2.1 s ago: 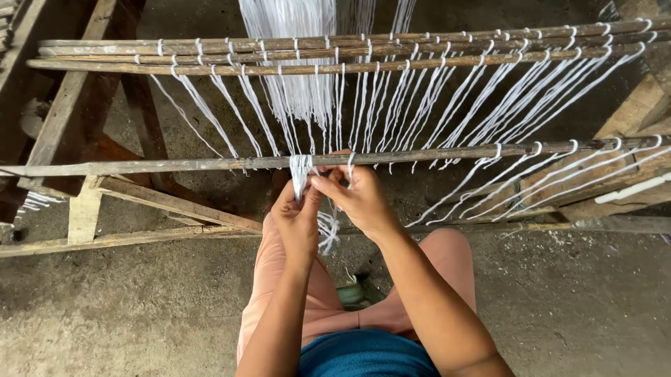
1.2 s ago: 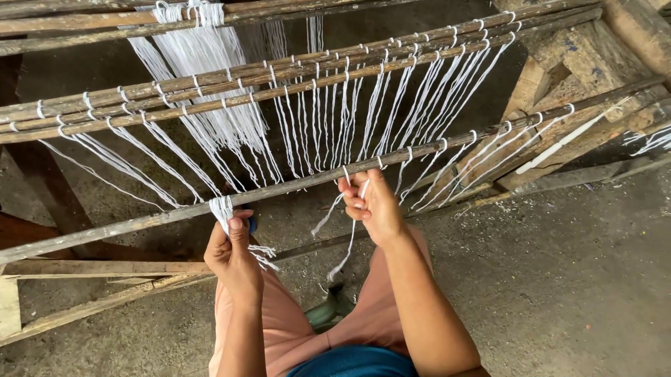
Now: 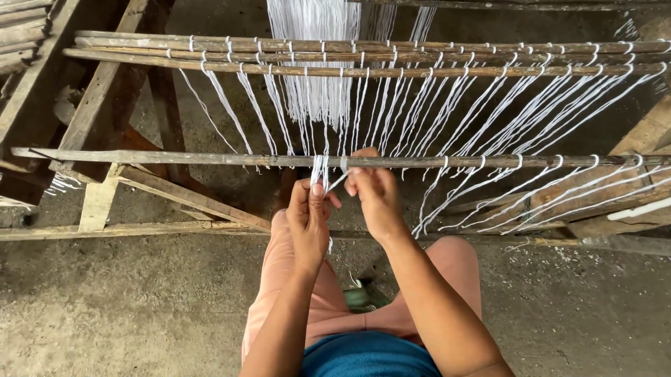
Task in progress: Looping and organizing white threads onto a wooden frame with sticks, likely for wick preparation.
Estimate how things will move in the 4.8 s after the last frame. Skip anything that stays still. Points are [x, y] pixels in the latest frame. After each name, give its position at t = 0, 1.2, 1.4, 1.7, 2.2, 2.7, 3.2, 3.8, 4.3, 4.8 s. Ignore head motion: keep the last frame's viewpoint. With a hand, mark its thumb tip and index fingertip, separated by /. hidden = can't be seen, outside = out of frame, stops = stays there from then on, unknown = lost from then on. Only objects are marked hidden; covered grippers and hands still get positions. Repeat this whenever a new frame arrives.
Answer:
bundle of white threads: [320, 175] [296, 175] [299, 175] [300, 174] [300, 173] [305, 172] [308, 173] [292, 176] [290, 176] [250, 170]
left hand: [314, 187]/[329, 188] [300, 182]/[310, 188] [301, 183]/[312, 190] [304, 182]/[315, 191] [304, 183]/[315, 189] [310, 183]/[318, 188] [306, 188]/[316, 185] [288, 187]/[292, 183] [284, 185]/[285, 189] [242, 175]/[246, 177]
right hand: [356, 174]/[349, 173] [381, 171]/[359, 182] [406, 171]/[381, 189] [399, 180]/[362, 208] [344, 254]/[352, 258] [391, 207]/[398, 155] [320, 199]/[317, 181] [297, 185]/[297, 179] [294, 177]/[296, 174] [316, 177]/[311, 180]

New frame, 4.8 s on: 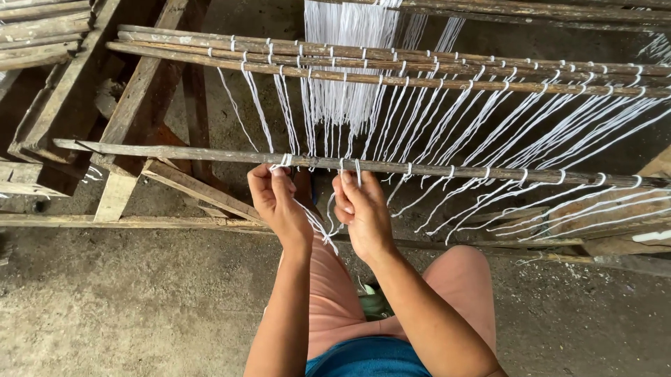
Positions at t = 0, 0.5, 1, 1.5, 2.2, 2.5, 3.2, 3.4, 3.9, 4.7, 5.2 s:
bundle of white threads: [282, 167] [286, 170] [288, 173] [291, 173] [287, 168] [286, 164] [286, 163] [287, 164] [288, 164] [290, 184] [289, 184]
left hand: [273, 171]/[277, 174] [283, 176]/[287, 176] [286, 187]/[292, 183] [281, 190]/[292, 186] [283, 181]/[288, 181] [293, 170]/[292, 166] [281, 166]/[286, 166] [281, 166]/[285, 166] [278, 166]/[284, 167] [293, 205]/[292, 203] [281, 205]/[281, 206]
right hand: [346, 177]/[341, 179] [375, 165]/[343, 179] [344, 255]/[353, 261] [305, 190]/[294, 182] [290, 173]/[288, 174] [299, 172]/[295, 171] [312, 172]/[302, 171] [311, 170]/[303, 173] [307, 166]/[304, 164] [293, 201]/[290, 195] [307, 204]/[303, 204]

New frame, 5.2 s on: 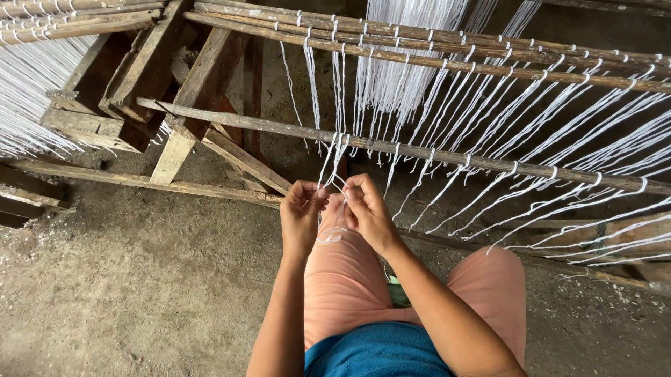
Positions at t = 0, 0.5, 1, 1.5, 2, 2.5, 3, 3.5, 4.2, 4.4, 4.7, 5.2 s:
bundle of white threads: [333, 170] [335, 175] [331, 170] [327, 157] [323, 151] [307, 148] [305, 151] [279, 137] [274, 136] [273, 138] [298, 171] [287, 168]
left hand: [323, 190]/[322, 191] [334, 184]/[334, 185] [318, 184]/[326, 165] [324, 166]/[326, 169] [320, 160]/[320, 170] [315, 154]/[316, 162] [318, 158]/[316, 144] [270, 146]/[283, 148] [273, 139]/[286, 143] [279, 148]/[291, 148] [339, 199]/[343, 206] [317, 205]/[315, 209]
right hand: [349, 192]/[344, 191] [332, 218]/[334, 235] [329, 208]/[331, 218] [340, 173]/[351, 155] [330, 164]/[327, 159] [369, 175]/[359, 175] [343, 191]/[337, 195] [352, 210]/[353, 217] [360, 226]/[360, 220] [356, 223]/[356, 217] [353, 220]/[356, 219] [364, 209]/[367, 212]

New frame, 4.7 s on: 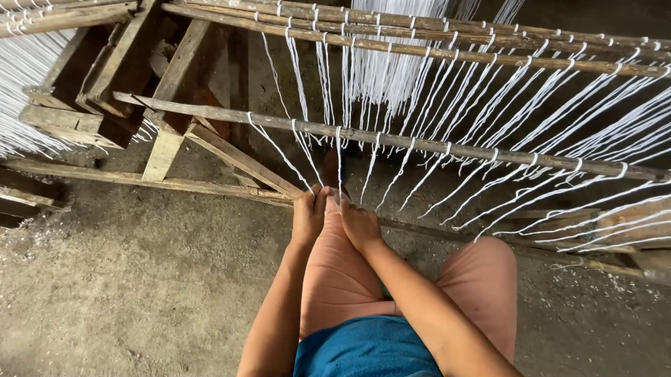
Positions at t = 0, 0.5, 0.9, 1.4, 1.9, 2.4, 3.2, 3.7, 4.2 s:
wooden stick with looped threads: [390, 139] [390, 139] [390, 139] [390, 139] [494, 63] [467, 50] stops
wooden stick with looped threads: hidden hidden hidden hidden hidden outside [464, 66] [429, 121] [432, 150]
bundle of white threads: [288, 161] [278, 159] [284, 166] [284, 166] [324, 124] [328, 82] hidden hidden hidden
bundle of white threads: hidden hidden hidden hidden hidden [428, 1] outside [398, 192] [440, 182]
left hand: [327, 187]/[332, 194] [306, 194]/[305, 198] [292, 198]/[266, 173] unknown
right hand: [344, 209]/[346, 208] [355, 198]/[359, 201] [373, 262]/[373, 256] outside outside outside unknown

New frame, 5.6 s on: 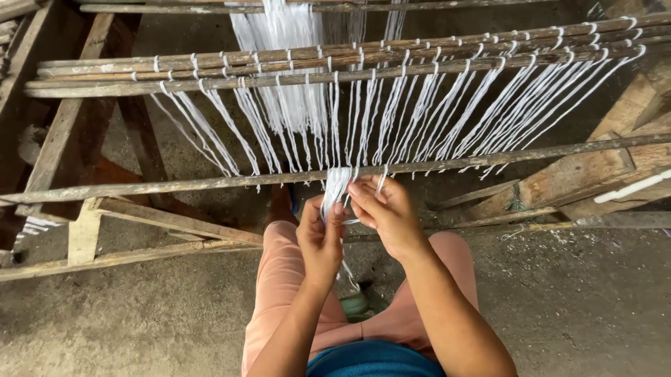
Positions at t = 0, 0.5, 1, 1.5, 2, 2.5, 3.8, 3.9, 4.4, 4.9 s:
bundle of white threads: [337, 194] [325, 193] [321, 191] [338, 191] [338, 195] [339, 197] [317, 194] [316, 195] [338, 192] [337, 190]
left hand: [338, 206]/[339, 203] [333, 205]/[331, 202] [333, 202]/[328, 205] [344, 210]/[340, 205] [338, 211]/[341, 208] [337, 214]/[339, 209] [324, 208]/[324, 212] [324, 209]/[323, 213] [340, 207]/[344, 207] [338, 206]/[342, 200]
right hand: [358, 184]/[352, 184] [537, 160]/[528, 173] [652, 145]/[642, 158] [447, 222]/[445, 228] [348, 192]/[348, 186] [373, 192]/[370, 188] [583, 158]/[565, 175] [581, 158]/[566, 174] [413, 239]/[415, 246] [343, 187]/[347, 182]

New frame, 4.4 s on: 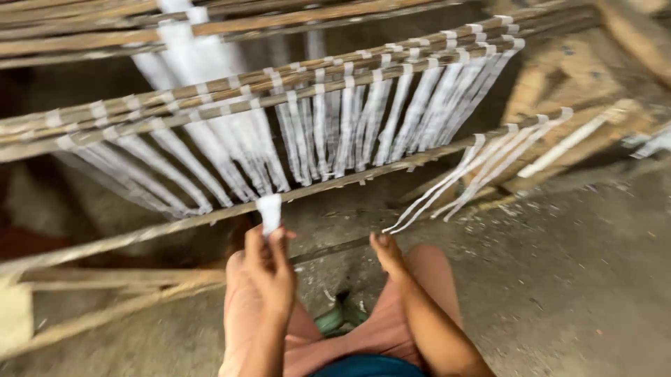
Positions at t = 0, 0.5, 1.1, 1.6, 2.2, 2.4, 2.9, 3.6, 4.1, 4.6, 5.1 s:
left hand: [274, 229]/[280, 228] [271, 229]/[275, 222] [273, 230]/[282, 231] [285, 234]/[289, 241] [284, 236]/[294, 244] [279, 236]/[289, 245] [276, 237]/[286, 247] [282, 240]/[283, 251] [256, 236]/[264, 239] [267, 237]/[280, 249] [270, 239]/[272, 253]
right hand: [368, 239]/[373, 246] [274, 208]/[277, 203] [306, 202]/[305, 199] [313, 206]/[314, 204] [294, 223]/[293, 226] [303, 215]/[300, 219] [333, 204]/[332, 203] [286, 203]/[287, 200] [296, 211]/[297, 231] [288, 250]/[287, 260] [328, 208]/[314, 180]

